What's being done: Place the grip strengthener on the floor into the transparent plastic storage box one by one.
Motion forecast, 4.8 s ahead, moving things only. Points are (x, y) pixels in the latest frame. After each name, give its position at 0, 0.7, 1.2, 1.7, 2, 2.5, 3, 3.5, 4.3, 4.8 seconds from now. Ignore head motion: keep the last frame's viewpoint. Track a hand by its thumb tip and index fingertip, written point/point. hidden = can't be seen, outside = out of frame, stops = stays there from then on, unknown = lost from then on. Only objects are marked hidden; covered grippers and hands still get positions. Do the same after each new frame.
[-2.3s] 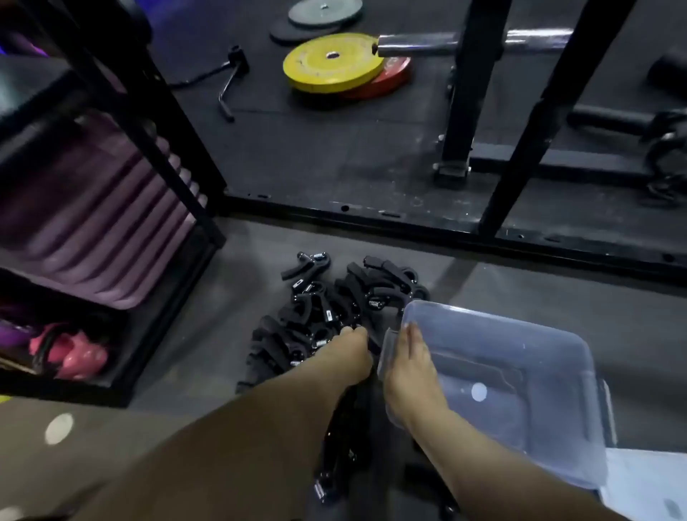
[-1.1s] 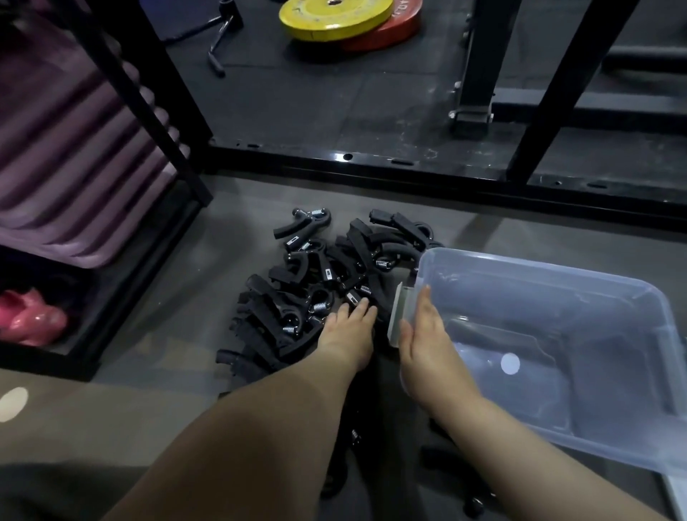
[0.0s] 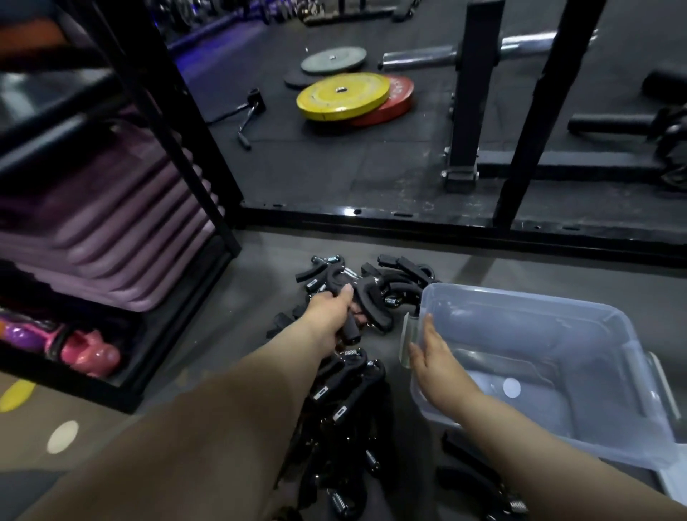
black grip strengthener: (360, 304) (470, 320) (482, 367) (456, 377) stops
black grip strengthener: hidden hidden (340, 375) (340, 375) (340, 375) (336, 370) (340, 360) (443, 293) (511, 379) (507, 391)
left hand: (349, 286)/(350, 296) (437, 314)/(441, 306) (424, 345)/(428, 308) (421, 346)/(428, 309) (421, 348)/(428, 312) (327, 387)/(323, 372) (340, 365)/(326, 372) (434, 319)/(425, 313) (423, 334)/(417, 305) (421, 335)/(416, 304)
right hand: (410, 343)/(425, 311) (467, 327)/(465, 324) (469, 376)/(482, 372) (455, 396)/(466, 384) (460, 369)/(463, 370) (398, 351)/(412, 316) (398, 348)/(412, 314) (427, 296)/(422, 301) (519, 392)/(510, 386) (511, 392)/(520, 378)

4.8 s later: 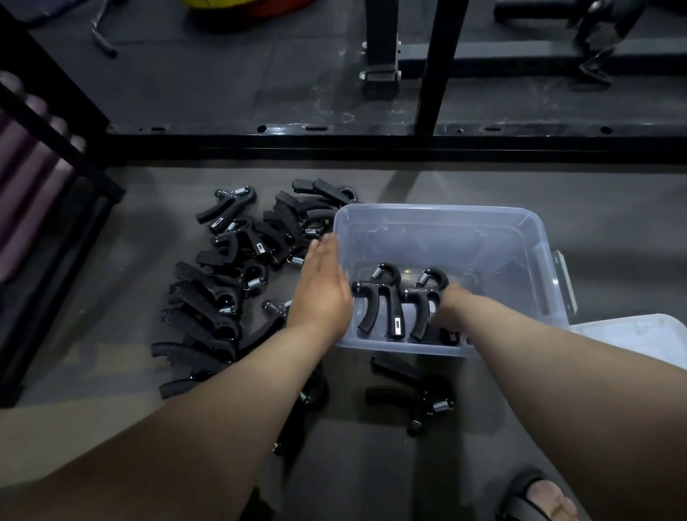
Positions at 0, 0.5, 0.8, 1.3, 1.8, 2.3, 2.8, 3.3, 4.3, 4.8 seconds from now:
black grip strengthener: (429, 307) (428, 304) (425, 302) (412, 312) stops
black grip strengthener: (263, 327) (263, 327) (263, 327) (263, 327) (262, 333) (261, 326) (238, 302) (289, 300) (380, 282) (415, 287)
left hand: (335, 265)/(327, 232) (335, 266)/(328, 233) (332, 269)/(328, 234) (331, 265)/(317, 238) (249, 348)/(246, 336) (291, 353)/(253, 329) (243, 288)/(258, 297) (271, 276)/(322, 284) (346, 284)/(344, 248) (334, 290)/(320, 240)
right hand: (434, 307)/(442, 292) (436, 318)/(453, 288) (436, 314)/(450, 293) (356, 228)/(359, 207) (315, 265)/(321, 231) (315, 266)/(319, 232) (312, 286)/(316, 246) (306, 270)/(290, 302) (392, 295)/(389, 286) (416, 293)/(407, 292)

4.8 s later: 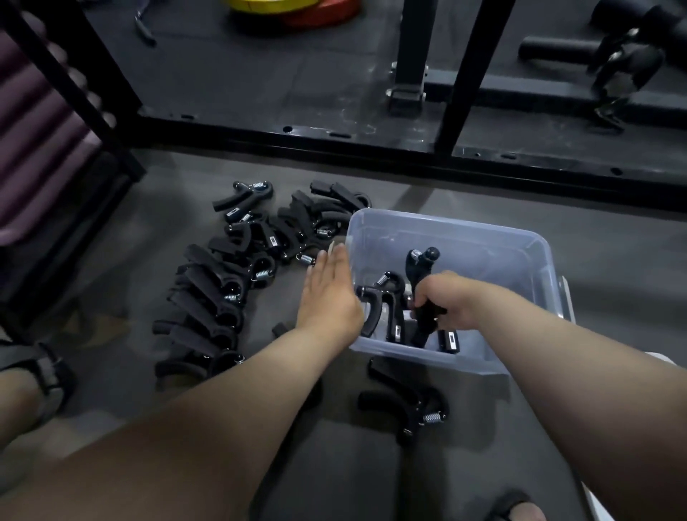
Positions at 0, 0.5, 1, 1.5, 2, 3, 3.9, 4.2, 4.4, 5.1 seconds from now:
black grip strengthener: (424, 293) (382, 298) stops
black grip strengthener: hidden (209, 297) (209, 297) (209, 297) (209, 297) (209, 297) (201, 299) (214, 281) (207, 258) (336, 226)
left hand: (344, 287)/(336, 237) (346, 278)/(339, 235) (344, 275)/(338, 236) (343, 277)/(339, 236) (344, 282)/(340, 236) (305, 392)/(282, 357) (206, 304)/(189, 283) (202, 286)/(185, 273) (191, 242)/(193, 260) (354, 253)/(333, 242)
right hand: (422, 302)/(412, 299) (378, 302)/(400, 298) (375, 312)/(407, 304) (394, 321)/(402, 314) (390, 288)/(405, 289) (323, 277)/(339, 241) (318, 275)/(334, 241) (320, 276)/(333, 242) (316, 275)/(332, 239) (361, 199)/(319, 222)

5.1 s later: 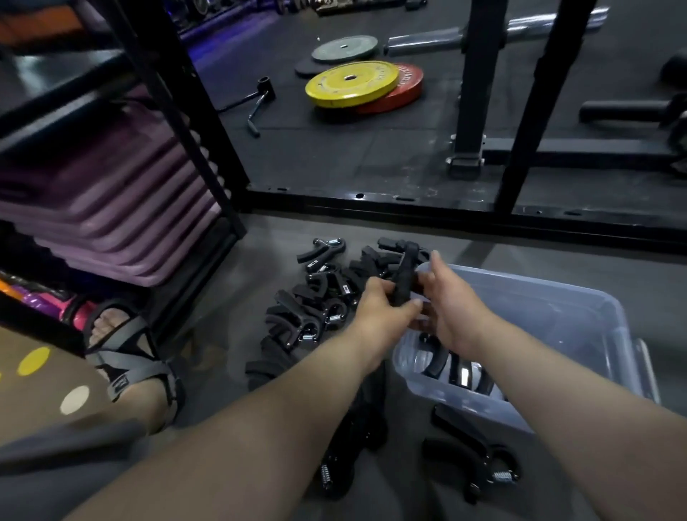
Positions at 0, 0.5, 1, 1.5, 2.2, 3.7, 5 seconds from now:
black grip strengthener: (406, 277) (500, 348) (501, 358) (497, 364) (499, 353) stops
black grip strengthener: hidden (345, 283) (345, 283) (345, 283) (345, 283) (325, 255) (456, 344)
left hand: (420, 300)/(402, 290) (411, 319)/(411, 286) (406, 323)/(407, 287) (406, 323)/(406, 287) (413, 326)/(408, 289) (319, 269)/(335, 278) (410, 340)/(414, 294)
right hand: (426, 255)/(390, 273) (495, 340)/(489, 340) (504, 354)/(501, 354) (513, 370)/(517, 366) (446, 291)/(442, 280) (390, 298)/(389, 277) (468, 349)/(479, 338)

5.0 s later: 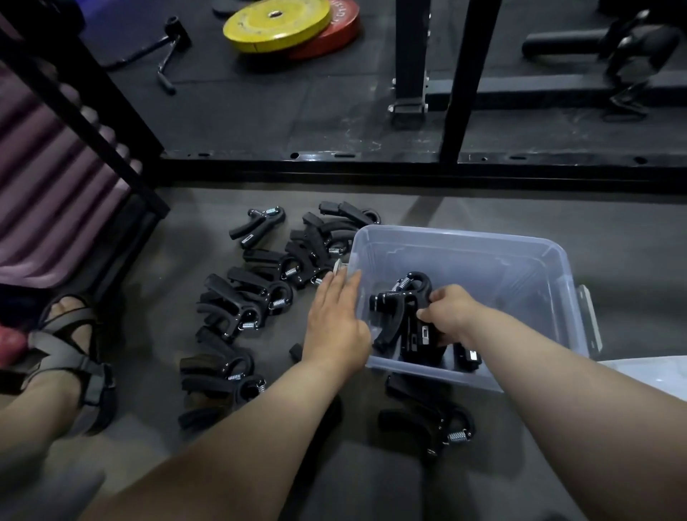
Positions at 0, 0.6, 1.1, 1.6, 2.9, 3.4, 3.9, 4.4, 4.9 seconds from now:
black grip strengthener: (261, 288) (261, 288) (261, 288) (261, 288) (263, 289) (250, 248) (368, 249) (461, 289) (463, 319)
left hand: (352, 316)/(353, 264) (351, 318)/(353, 265) (350, 318)/(352, 266) (353, 317)/(353, 264) (263, 289)/(257, 273) (246, 234)/(264, 247) (385, 276)/(371, 255) (380, 311)/(407, 270) (364, 310)/(370, 279)
right hand: (416, 315)/(427, 301) (403, 334)/(416, 314) (405, 327)/(417, 320) (422, 317)/(423, 323) (330, 277)/(342, 239) (334, 280)/(338, 248) (383, 238)/(355, 247) (456, 301)/(451, 291) (471, 321)/(467, 315)

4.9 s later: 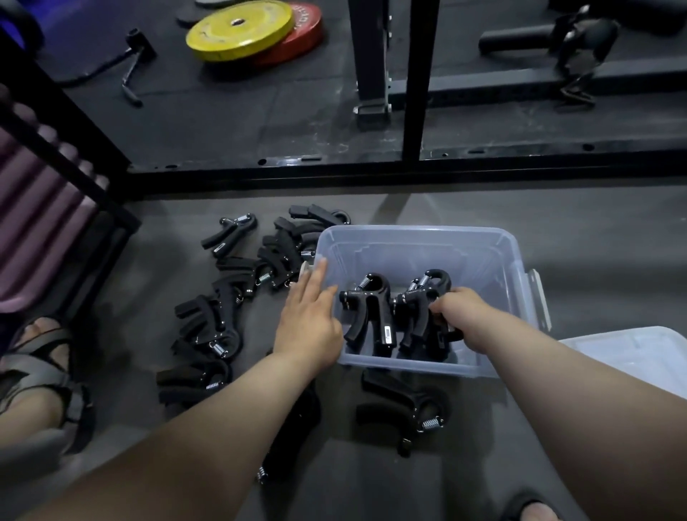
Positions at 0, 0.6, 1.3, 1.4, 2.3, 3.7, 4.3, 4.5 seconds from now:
black grip strengthener: (426, 309) (416, 311) stops
black grip strengthener: (278, 258) (278, 258) (278, 258) (278, 258) (275, 261) (232, 249) (366, 286) (371, 308)
left hand: (329, 309)/(335, 278) (330, 315)/(338, 284) (333, 314)/(337, 283) (331, 313)/(337, 283) (280, 271)/(284, 255) (230, 230)/(244, 241) (312, 280)/(314, 261) (321, 307)/(319, 270)
right hand: (435, 311)/(432, 306) (419, 329)/(429, 312) (420, 308)/(430, 315) (417, 290)/(437, 291) (299, 271)/(314, 231) (330, 254)/(329, 251) (393, 293)/(392, 288) (400, 311)/(402, 305)

